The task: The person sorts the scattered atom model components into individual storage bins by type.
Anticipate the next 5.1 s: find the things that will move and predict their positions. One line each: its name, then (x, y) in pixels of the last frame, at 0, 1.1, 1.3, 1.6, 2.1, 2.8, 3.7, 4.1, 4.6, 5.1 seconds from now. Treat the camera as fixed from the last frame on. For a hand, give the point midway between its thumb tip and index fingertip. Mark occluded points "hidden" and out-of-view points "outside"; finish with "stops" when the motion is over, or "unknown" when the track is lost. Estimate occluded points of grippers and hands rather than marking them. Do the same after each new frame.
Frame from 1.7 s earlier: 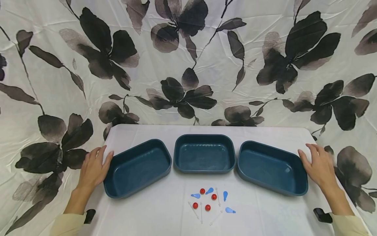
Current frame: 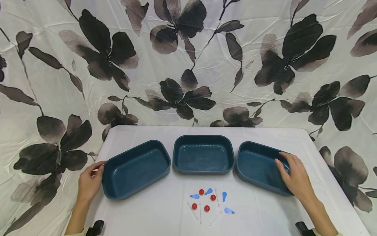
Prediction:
red atom ball: (213, 197) (213, 197) (213, 197) (213, 197) (213, 197) (213, 197) (212, 198) (210, 194) (204, 184) (198, 176)
right hand: (271, 157) (248, 162) (242, 164) (235, 167) (224, 173) (210, 185) (204, 199) (202, 194) (196, 186) (190, 177)

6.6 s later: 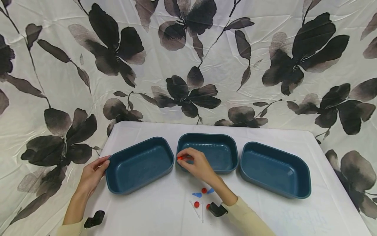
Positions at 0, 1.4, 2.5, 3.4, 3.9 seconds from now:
red atom ball: (180, 159) (160, 159) (156, 165) hidden hidden
right hand: (172, 158) (152, 160) (151, 169) (152, 169) (154, 168)

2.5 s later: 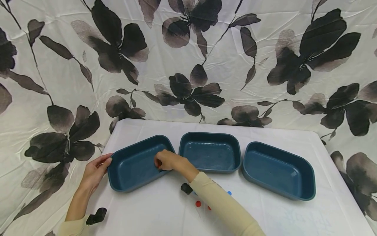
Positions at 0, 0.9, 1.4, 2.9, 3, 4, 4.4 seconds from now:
red atom ball: (158, 164) hidden hidden (166, 169) stops
right hand: (153, 167) (154, 168) (156, 166) (173, 174) (174, 176) (188, 195) (190, 201)

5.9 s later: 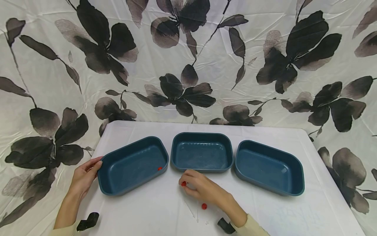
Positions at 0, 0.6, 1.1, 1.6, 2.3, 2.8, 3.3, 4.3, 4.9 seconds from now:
red atom ball: (184, 184) (175, 174) (168, 166) (160, 161) (153, 160) (151, 161) (150, 163) hidden (156, 172)
right hand: (177, 185) (168, 176) (160, 168) (153, 163) (145, 162) (144, 163) (145, 166) (145, 165) (149, 164)

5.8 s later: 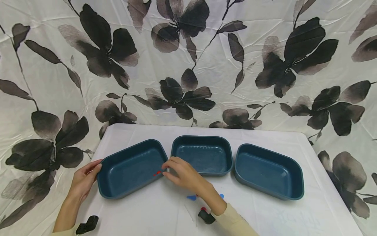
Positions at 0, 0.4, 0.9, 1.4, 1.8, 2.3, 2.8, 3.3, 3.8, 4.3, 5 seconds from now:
red atom ball: (203, 209) (203, 209) (203, 209) (203, 209) (203, 209) (203, 209) (203, 208) (200, 199) (193, 190) (184, 180) (171, 167)
right hand: (158, 171) (166, 175) (175, 182) (183, 191) (189, 197) (194, 206) (195, 209) (192, 201) (186, 193) (177, 182) (163, 170)

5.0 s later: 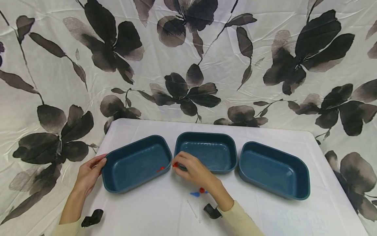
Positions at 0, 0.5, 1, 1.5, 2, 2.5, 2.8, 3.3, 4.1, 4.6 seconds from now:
red atom ball: (176, 165) (167, 159) (158, 157) (154, 159) (151, 163) (150, 166) (150, 167) (150, 169) (153, 172) (153, 172)
right hand: (167, 167) (158, 162) (150, 161) (146, 163) (144, 168) (145, 170) (145, 172) (145, 170) (149, 164) (154, 163)

